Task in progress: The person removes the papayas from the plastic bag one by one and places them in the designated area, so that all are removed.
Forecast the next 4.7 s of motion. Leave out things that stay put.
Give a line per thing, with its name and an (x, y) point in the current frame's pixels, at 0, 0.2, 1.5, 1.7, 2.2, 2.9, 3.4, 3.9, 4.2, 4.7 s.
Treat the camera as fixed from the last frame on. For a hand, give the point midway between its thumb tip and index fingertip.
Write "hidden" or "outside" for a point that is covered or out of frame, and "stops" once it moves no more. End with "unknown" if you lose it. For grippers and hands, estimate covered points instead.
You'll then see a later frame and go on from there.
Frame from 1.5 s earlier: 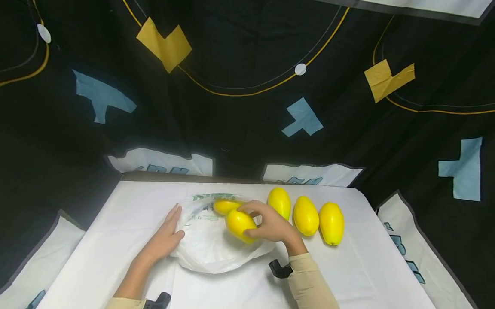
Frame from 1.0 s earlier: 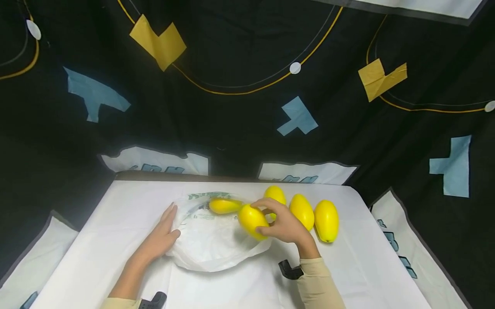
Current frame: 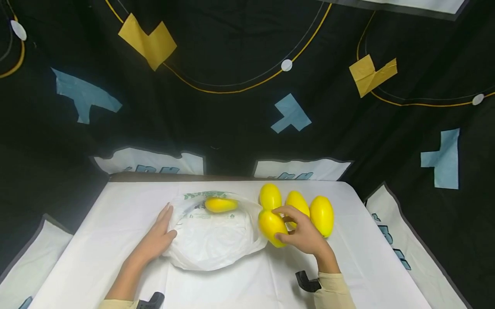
yellow papaya: (273, 228) (279, 233) (283, 248) (279, 249) (265, 249) stops
right hand: (269, 223) (274, 226) (274, 239) (274, 238) (279, 230) (263, 206) (247, 197) (230, 192) (221, 192) (206, 198)

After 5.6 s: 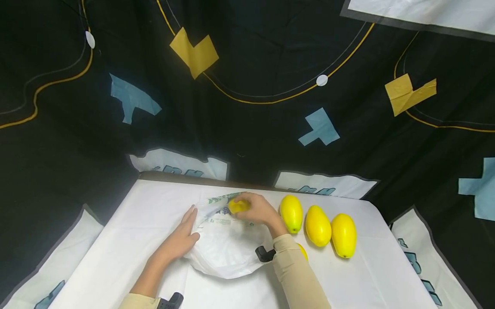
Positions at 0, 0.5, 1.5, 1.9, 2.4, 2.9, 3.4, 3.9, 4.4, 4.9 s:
yellow papaya: (239, 208) (239, 210) (241, 218) (246, 216) (258, 214) (272, 216) (283, 216) (305, 226) (320, 241) (326, 251)
right hand: (230, 207) (230, 208) (231, 213) (236, 212) (248, 211) (263, 213) (275, 213) (297, 223) (311, 236) (317, 245)

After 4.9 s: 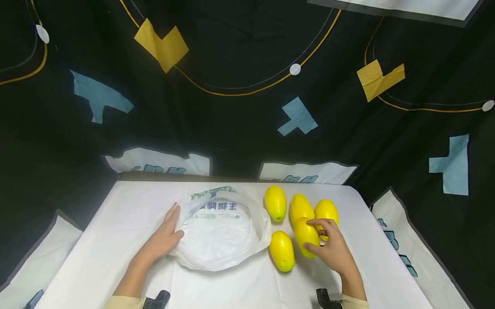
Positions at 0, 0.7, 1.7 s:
yellow papaya: (307, 238) (316, 251) (319, 250)
right hand: (299, 233) (307, 244) (312, 226)

